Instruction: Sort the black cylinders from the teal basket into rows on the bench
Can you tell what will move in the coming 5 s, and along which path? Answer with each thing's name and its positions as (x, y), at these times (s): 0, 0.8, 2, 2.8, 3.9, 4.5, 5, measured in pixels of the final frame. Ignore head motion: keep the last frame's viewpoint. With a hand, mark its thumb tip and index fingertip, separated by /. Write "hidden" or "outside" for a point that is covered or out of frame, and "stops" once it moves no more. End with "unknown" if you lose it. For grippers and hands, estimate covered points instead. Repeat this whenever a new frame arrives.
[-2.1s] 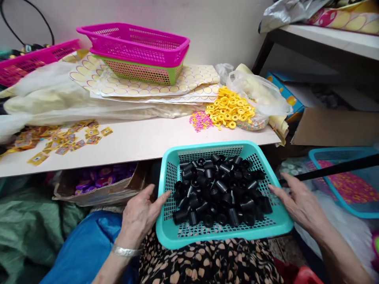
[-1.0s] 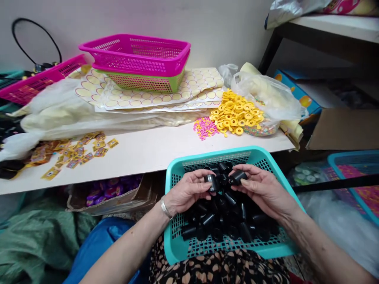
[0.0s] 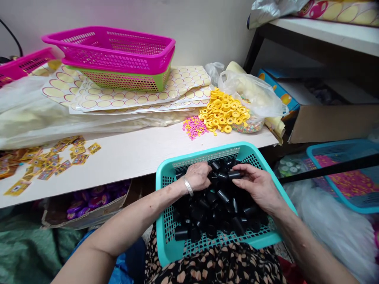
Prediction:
black plastic cylinder: (235, 174) (214, 178) (134, 148) stops
black plastic cylinder: hidden hidden hidden (226, 169) (181, 158) (148, 140) (148, 140)
left hand: (210, 182)/(208, 178) (223, 188)/(224, 171) (189, 188)/(191, 185) (217, 190)/(220, 183) (186, 162)/(180, 153) (165, 159)/(169, 156) (201, 178)/(207, 178)
right hand: (234, 180)/(233, 170) (216, 191)/(212, 166) (222, 181)/(220, 178) (233, 166)/(233, 158) (206, 177)/(200, 165) (208, 185)/(204, 185) (222, 180)/(222, 170)

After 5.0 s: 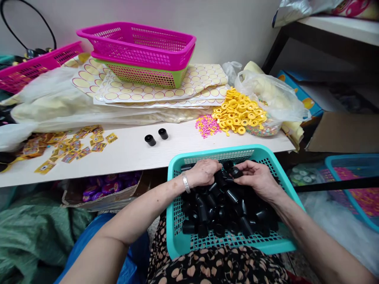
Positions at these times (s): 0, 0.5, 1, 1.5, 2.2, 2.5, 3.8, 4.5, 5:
black plastic cylinder: (236, 172) (234, 173) (230, 171) (235, 169) (240, 164) (245, 170) hidden (150, 133) (150, 133)
black plastic cylinder: hidden hidden hidden hidden hidden hidden hidden (235, 167) (226, 169)
left hand: (211, 176)/(217, 177) (211, 177)/(214, 174) (207, 177)/(211, 173) (211, 176)/(217, 175) (231, 186)/(226, 174) (232, 187)/(230, 176) unknown
right hand: (234, 180)/(235, 171) (233, 181)/(233, 170) (231, 180)/(230, 170) (235, 172)/(234, 162) (239, 168)/(236, 159) (239, 172)/(233, 163) (234, 182)/(229, 181) (239, 167)/(234, 161) (228, 175)/(227, 161)

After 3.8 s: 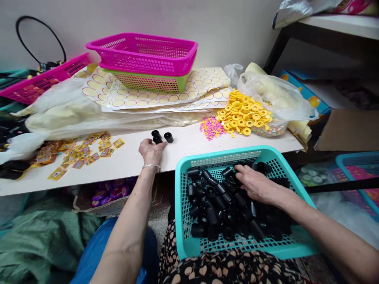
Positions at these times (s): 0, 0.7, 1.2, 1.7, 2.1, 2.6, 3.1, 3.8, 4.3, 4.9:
black plastic cylinder: hidden (244, 169) (236, 172) (228, 176) (204, 168) (162, 142) stops
black plastic cylinder: hidden hidden hidden hidden hidden hidden (235, 176) (235, 169) (242, 163) (244, 165)
small black plastic cap: hidden hidden hidden hidden hidden hidden hidden (219, 168) (224, 170) (227, 170)
right hand: (243, 184)/(237, 183) (247, 169)/(242, 163) (238, 177)/(236, 163) (232, 182)/(228, 171) (225, 188)/(222, 162) (232, 177)/(226, 174) (236, 183)/(231, 175) (242, 175)/(236, 165) (248, 165)/(246, 155) (245, 167)/(249, 158)

